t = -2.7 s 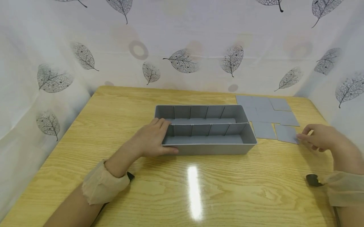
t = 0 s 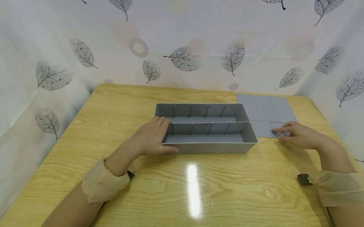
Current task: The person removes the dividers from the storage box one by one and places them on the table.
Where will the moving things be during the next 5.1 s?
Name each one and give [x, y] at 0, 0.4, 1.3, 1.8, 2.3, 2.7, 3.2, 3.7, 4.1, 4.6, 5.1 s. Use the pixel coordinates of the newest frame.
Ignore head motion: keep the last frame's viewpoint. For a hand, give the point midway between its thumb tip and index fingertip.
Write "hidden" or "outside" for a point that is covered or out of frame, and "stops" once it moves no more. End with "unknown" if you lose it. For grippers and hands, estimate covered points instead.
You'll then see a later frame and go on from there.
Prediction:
small gray divider: [281, 129] [281, 129] hidden hidden hidden hidden [288, 130] stops
long gray ribbed divider: [209, 128] [209, 128] [209, 128] [200, 129] [206, 117] [211, 101] [271, 102] [276, 155] [271, 163] [274, 157] [277, 150]
gray plastic storage box: [205, 129] [205, 129] [205, 129] [205, 129] [205, 132] [205, 131] [180, 128] [167, 120] stops
left hand: [174, 136] [174, 136] [156, 131] [151, 139] [153, 138] [152, 135] [129, 125] [121, 115] stops
right hand: [276, 135] [276, 133] [211, 119] [203, 127] [206, 115] [218, 101] [276, 108] [279, 155] [277, 166] [271, 162] [279, 154]

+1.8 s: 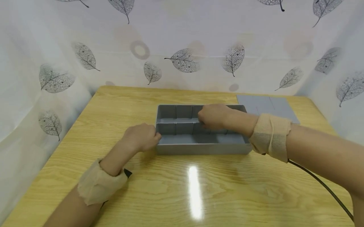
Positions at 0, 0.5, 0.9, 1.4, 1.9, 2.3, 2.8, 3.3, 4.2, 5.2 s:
long gray ribbed divider: [201, 129] [208, 117] [213, 101] [272, 101] [277, 154] [273, 162] [275, 156] [278, 150] [284, 147] hidden
gray plastic storage box: [205, 131] [207, 132] [207, 131] [181, 128] [169, 121] [168, 121] [169, 121] [169, 121] [168, 121] hidden
left hand: [153, 140] [155, 139] [154, 136] [131, 126] [123, 116] stops
right hand: [204, 128] [207, 116] [219, 102] [276, 108] [280, 154] [278, 166] [273, 162] [280, 154] [286, 153] unknown

